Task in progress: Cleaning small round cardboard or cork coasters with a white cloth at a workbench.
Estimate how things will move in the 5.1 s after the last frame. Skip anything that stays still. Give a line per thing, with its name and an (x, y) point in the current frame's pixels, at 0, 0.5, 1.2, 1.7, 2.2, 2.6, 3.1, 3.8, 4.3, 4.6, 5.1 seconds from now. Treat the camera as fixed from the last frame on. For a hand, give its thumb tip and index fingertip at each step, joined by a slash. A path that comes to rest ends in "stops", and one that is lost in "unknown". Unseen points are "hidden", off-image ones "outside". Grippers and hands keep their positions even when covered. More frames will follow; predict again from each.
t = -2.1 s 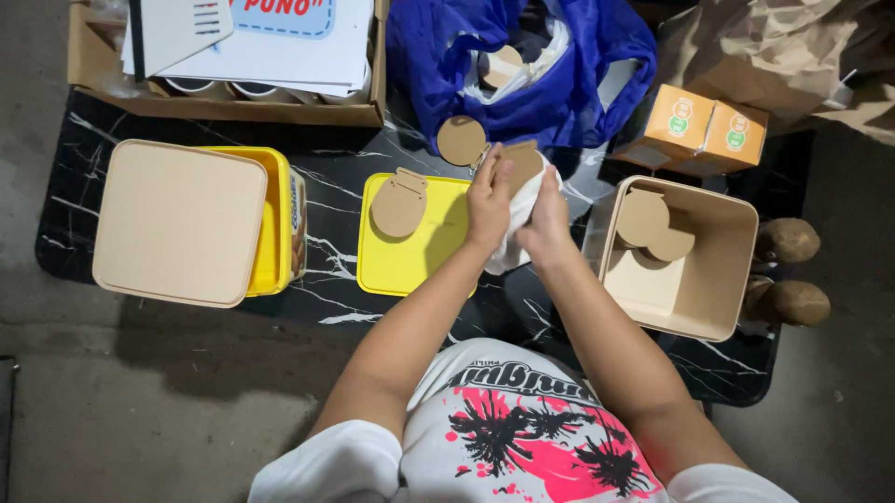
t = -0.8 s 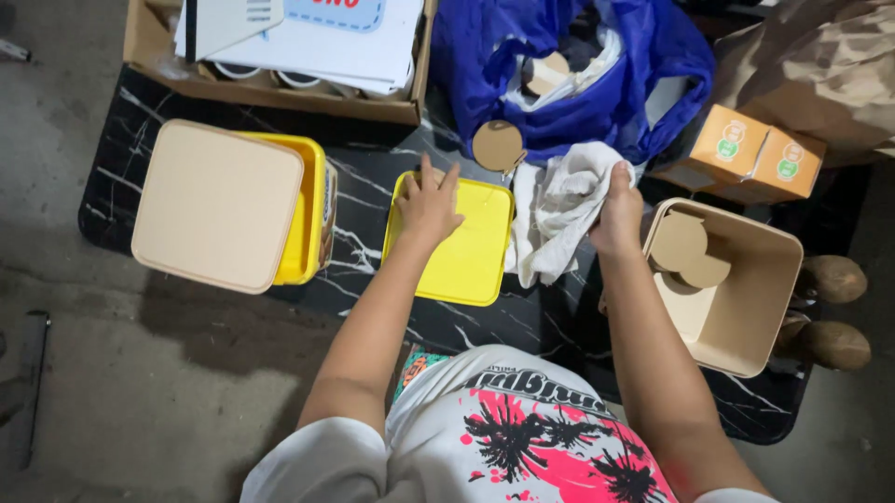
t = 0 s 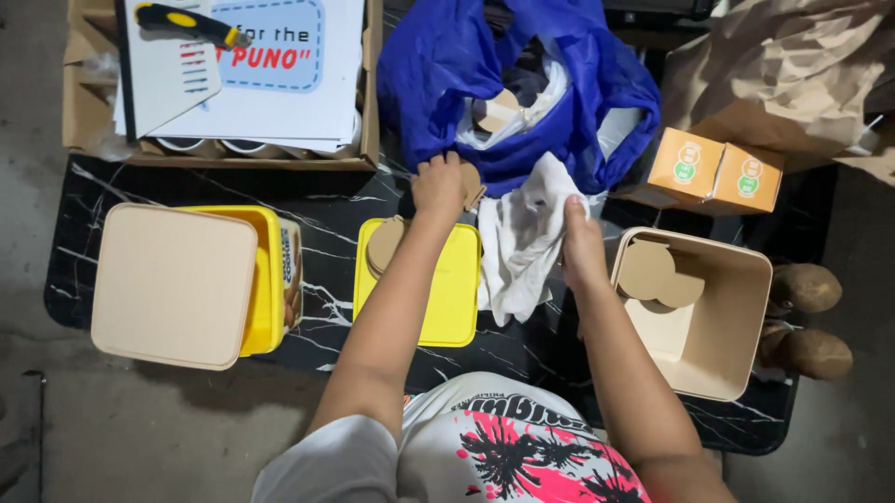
white cloth: (526, 238) (503, 225) (515, 251) (523, 257) (513, 272) (525, 284) (523, 272) (515, 278) (509, 271) (522, 271) (508, 276)
round brown coaster: (466, 184) (485, 203) (519, 236) (514, 235) (500, 217) (516, 232) (520, 216) (505, 228) (495, 236) (509, 239) (498, 233)
left hand: (457, 182)/(451, 159) (489, 217)/(487, 204) (504, 263)/(504, 240) (507, 252)/(507, 233) (488, 225)/(490, 208) (511, 238)/(512, 252) (499, 228)/(504, 229) (454, 213)/(489, 217) (485, 227)/(491, 206) (496, 239)/(501, 219) (492, 232)/(491, 199)
right hand: (577, 198)/(552, 202) (495, 232)/(500, 203) (560, 196)/(535, 192) (550, 222)/(537, 213) (553, 225)/(530, 214) (530, 208)/(547, 206) (551, 200)/(533, 199) (533, 241)/(532, 232) (500, 234)/(513, 200) (529, 204)/(523, 201) (519, 234)/(487, 222)

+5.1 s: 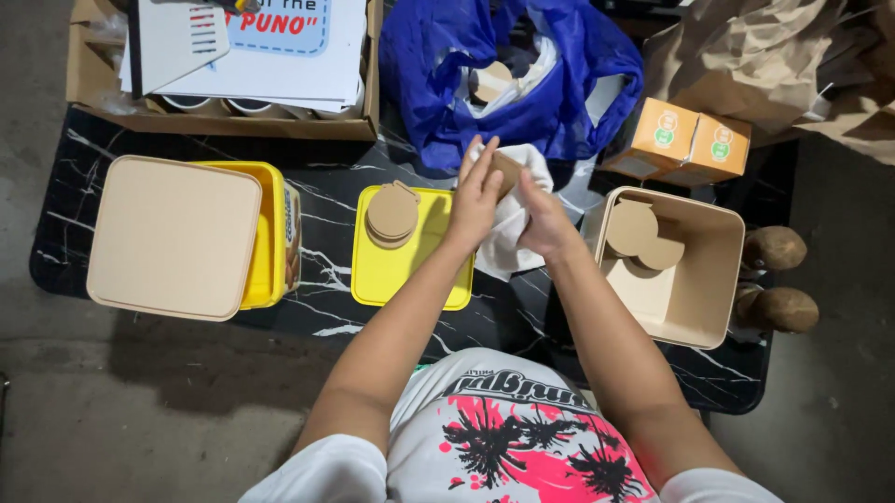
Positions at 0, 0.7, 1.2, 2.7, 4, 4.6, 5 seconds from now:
white cloth: (512, 217) (507, 216) (530, 207) (524, 195) (525, 187) (529, 170) (535, 187)
round brown coaster: (503, 173) (420, 168) hidden (390, 202) stops
left hand: (497, 173)/(496, 141) (403, 145)/(410, 135) (411, 166)/(394, 143) (502, 136)/(503, 133) (514, 87)/(506, 91) (498, 123)/(498, 127) (499, 168)/(500, 162)
right hand: (524, 172)/(491, 164) (508, 187)/(510, 195) (574, 164)/(575, 146) (547, 135)/(546, 115) (551, 140)/(543, 119) (523, 147)/(530, 121) (513, 157)/(522, 130)

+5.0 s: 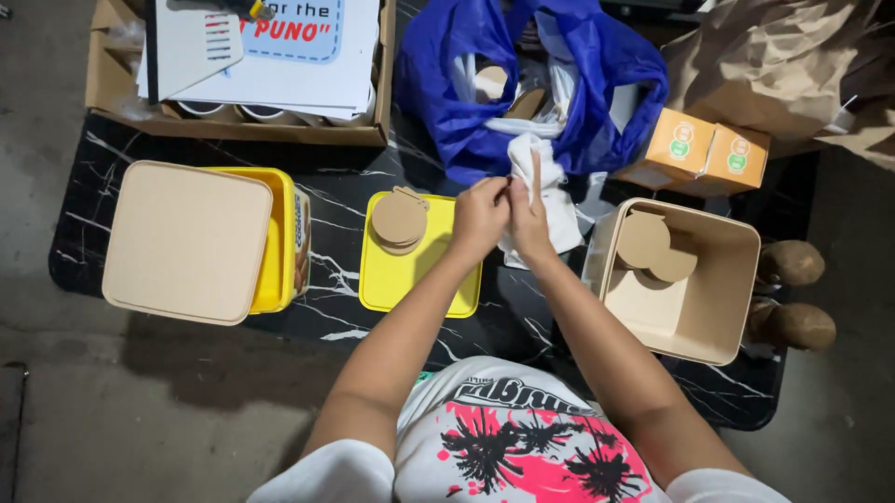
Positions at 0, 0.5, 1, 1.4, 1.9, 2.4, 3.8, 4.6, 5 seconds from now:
white cloth: (545, 207) (538, 238) (533, 241) (532, 231) (535, 196) (513, 206) (530, 193) (530, 232) (521, 233)
round brown coaster: hidden (540, 184) hidden hidden hidden hidden hidden (532, 172) (511, 162)
left hand: (509, 187)/(510, 181) (533, 199)/(530, 197) (529, 195)/(530, 192) (519, 179)/(522, 172) (512, 176)/(517, 170) (480, 153)/(506, 162) (514, 185)/(526, 167) (524, 190)/(527, 170) (497, 165)/(502, 154)
right hand: (523, 177)/(533, 149) (565, 151)/(552, 169) (544, 155)/(541, 170) (561, 152)/(561, 150) (519, 195)/(528, 159) (505, 207)/(495, 175) (516, 193)/(525, 153) (563, 132)/(553, 146) (541, 164)/(537, 151)

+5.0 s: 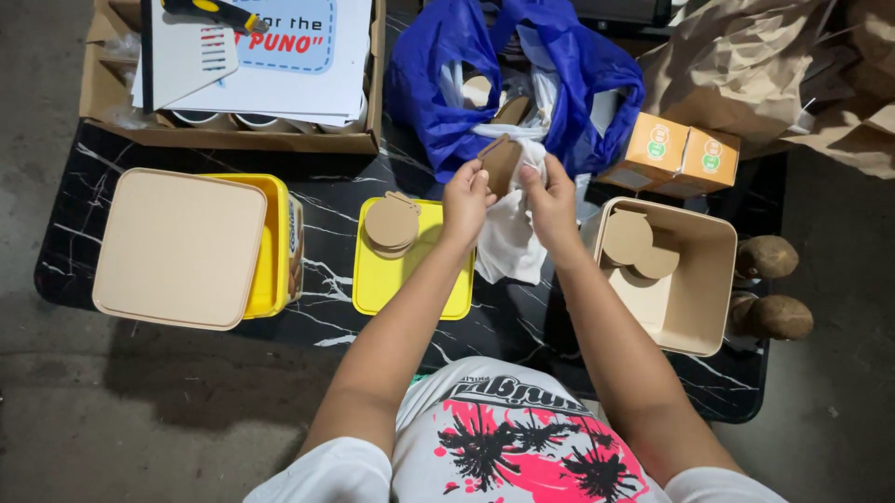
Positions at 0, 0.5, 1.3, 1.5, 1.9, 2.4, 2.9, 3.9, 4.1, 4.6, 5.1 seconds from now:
white cloth: (512, 231) (532, 230) (524, 222) (525, 219) (512, 212) (493, 229) (497, 252) stops
round brown coaster: (499, 166) (519, 172) (523, 151) (513, 173) (501, 151) (395, 141) (395, 224) hidden hidden hidden hidden
stack of round brown coasters: (392, 228) (392, 228) (392, 228) (392, 228) (392, 228) (392, 228) (392, 228) (405, 222) (403, 222) (415, 210) (457, 228)
left hand: (486, 171)/(490, 161) (512, 178)/(520, 172) (509, 157)/(514, 165) (513, 157)/(514, 157) (498, 148)/(498, 149) (380, 147)/(376, 140) (381, 223)/(367, 219) (414, 236)/(407, 206) (410, 237)/(396, 194) (453, 221)/(412, 189) (486, 236)/(490, 187)
right hand: (528, 165)/(524, 154) (544, 160)/(541, 142) (550, 148)/(550, 133) (538, 156)/(530, 136) (531, 153)/(527, 138) (516, 197)/(528, 199) (453, 218)/(463, 214) (438, 233)/(444, 200) (432, 235)/(437, 197) (436, 226)/(451, 198) (504, 240)/(509, 185)

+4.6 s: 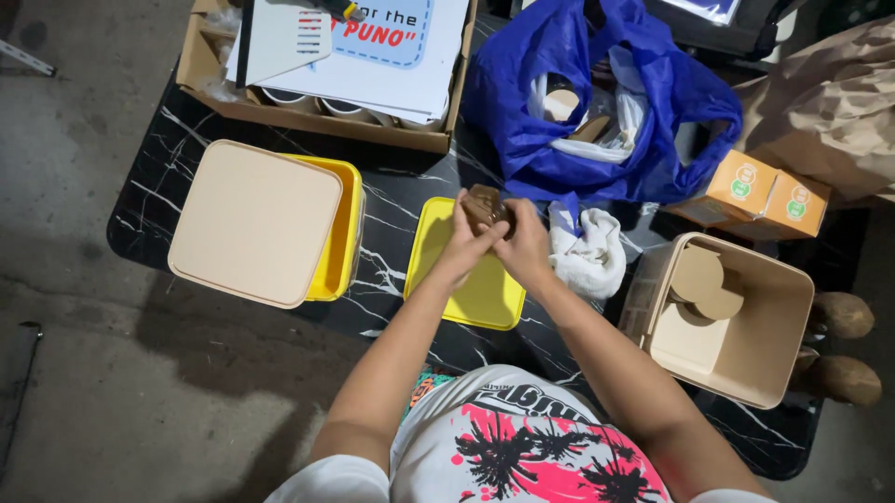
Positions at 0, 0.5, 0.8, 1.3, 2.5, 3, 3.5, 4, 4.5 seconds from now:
stack of round brown coasters: (485, 211) (562, 232) (599, 252) (620, 265) stops
left hand: (501, 227)/(463, 190) (544, 246)/(551, 198) (571, 258)/(575, 208) (583, 259)/(577, 207) (592, 262)/(584, 213) (589, 260)/(579, 208) stops
right hand: (483, 229)/(503, 203) (561, 253)/(573, 198) (577, 275)/(585, 210) (586, 276)/(588, 218) (589, 277)/(597, 214) (594, 278)/(599, 214) (585, 278)/(598, 209) (581, 275)/(595, 210) (591, 273)/(601, 210)

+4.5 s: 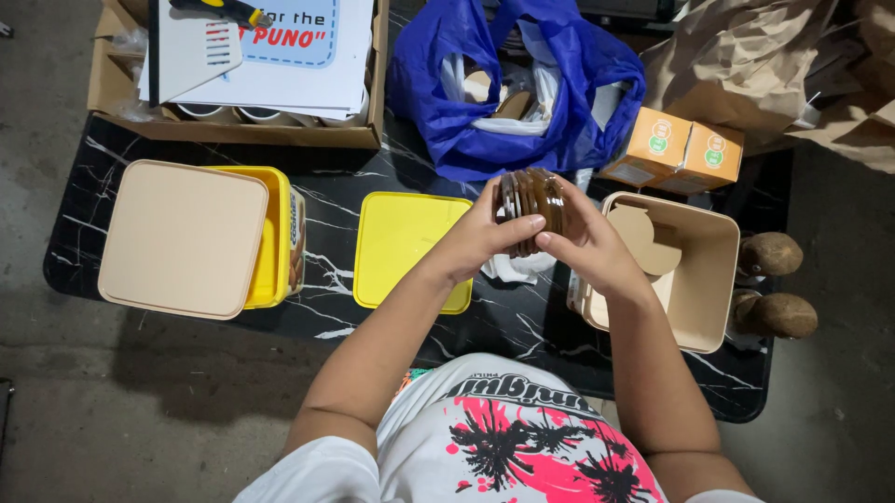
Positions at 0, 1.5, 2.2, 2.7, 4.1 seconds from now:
stack of round brown coasters: (530, 208) (522, 205) (521, 205) (522, 202) (442, 228)
left hand: (536, 220)/(527, 177) (535, 210)/(525, 177) (532, 202)/(523, 178) (529, 195)/(527, 179) (436, 245)/(413, 208)
right hand: (541, 239)/(545, 177) (530, 243)/(535, 179) (526, 240)/(533, 178) (526, 239)/(535, 180) (457, 242)/(445, 203)

